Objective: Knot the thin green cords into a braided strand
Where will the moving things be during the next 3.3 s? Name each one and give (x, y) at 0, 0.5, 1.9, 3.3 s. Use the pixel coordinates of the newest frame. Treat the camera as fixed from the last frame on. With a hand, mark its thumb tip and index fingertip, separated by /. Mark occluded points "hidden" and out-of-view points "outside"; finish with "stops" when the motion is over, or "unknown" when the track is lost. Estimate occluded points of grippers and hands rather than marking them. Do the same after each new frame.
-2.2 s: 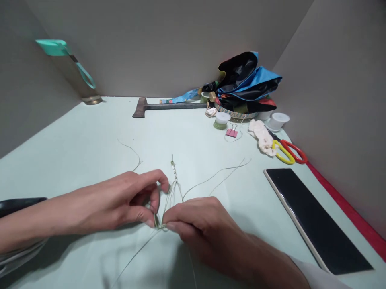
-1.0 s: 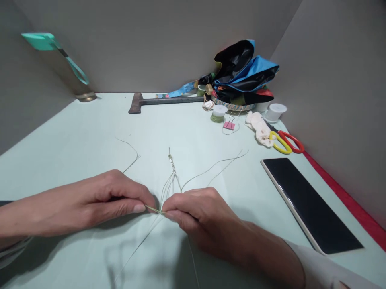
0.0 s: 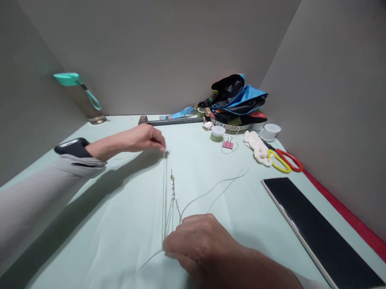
left hand: (169, 151)/(163, 150) (177, 144)/(177, 139) (175, 243)/(176, 251) (161, 222)/(159, 222)
right hand: (183, 257)/(191, 262) (186, 264)/(189, 265) (167, 244)/(166, 260) (175, 247)/(182, 260)

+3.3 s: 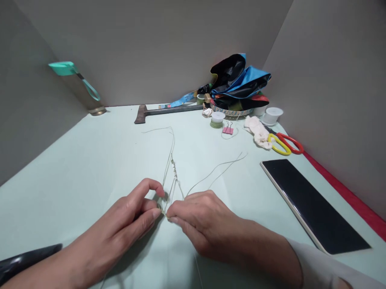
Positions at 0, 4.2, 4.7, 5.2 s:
right hand: (176, 220)/(182, 230) (206, 183)/(192, 191) (194, 214)/(190, 215) (199, 155)/(200, 164)

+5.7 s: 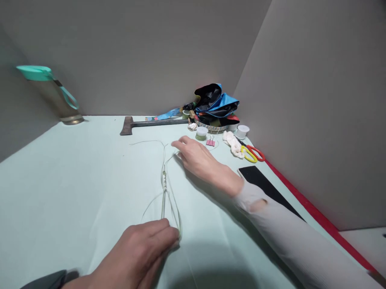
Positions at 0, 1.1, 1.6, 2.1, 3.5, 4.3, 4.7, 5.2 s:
left hand: (169, 236)/(176, 259) (169, 237)/(166, 265) (176, 241)/(169, 269) (171, 231)/(156, 267) (172, 226)/(168, 256) (172, 223)/(167, 242) (172, 220)/(165, 240) (175, 217)/(163, 238)
right hand: (183, 155)/(176, 156) (179, 269)/(169, 272) (196, 225)/(194, 233) (199, 168)/(183, 169) (184, 220)/(180, 238) (181, 217)/(171, 208) (181, 231)/(180, 237) (202, 225)/(215, 238)

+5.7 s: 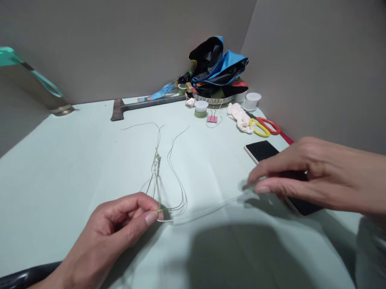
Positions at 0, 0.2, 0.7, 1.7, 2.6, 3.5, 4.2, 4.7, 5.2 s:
thin green cords with beaded braid: (156, 181) (156, 181) (154, 180) (153, 182) (152, 180) (159, 177) (166, 175) (159, 175) (156, 178)
left hand: (162, 205)/(154, 223) (161, 208)/(157, 225) (166, 208)/(163, 229) (166, 212)/(165, 232) (171, 202)/(169, 225) (157, 198)/(156, 191) unknown
right hand: (249, 181)/(255, 199) (206, 180)/(201, 179) (177, 167)/(184, 178) unknown

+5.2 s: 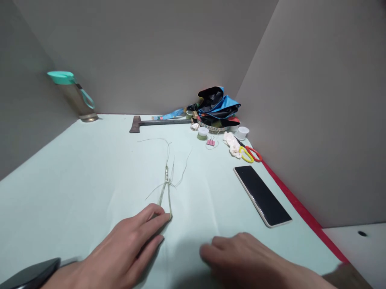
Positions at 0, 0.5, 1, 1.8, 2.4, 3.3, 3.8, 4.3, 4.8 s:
left hand: (161, 230)/(171, 234) (152, 201)/(168, 199) (155, 175)/(164, 177) (160, 158)/(170, 158) (157, 173)/(170, 175) (163, 179)/(169, 182) (158, 174)/(160, 181) (172, 176)/(179, 179) (172, 179)/(173, 189)

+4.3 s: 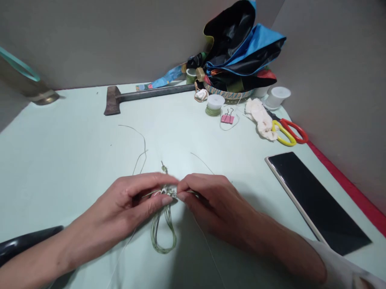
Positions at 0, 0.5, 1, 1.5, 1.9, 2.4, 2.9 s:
left hand: (170, 190)/(184, 191) (171, 192)/(176, 207) (170, 188)/(173, 206) (159, 192)/(159, 196) (158, 193)/(162, 198) (159, 194)/(160, 204) (155, 192)/(164, 200)
right hand: (184, 197)/(186, 210) (197, 188)/(196, 203) (182, 194)/(173, 204) (181, 194)/(185, 209) (186, 195)/(173, 199) (185, 197)/(177, 208) (191, 201)/(188, 213)

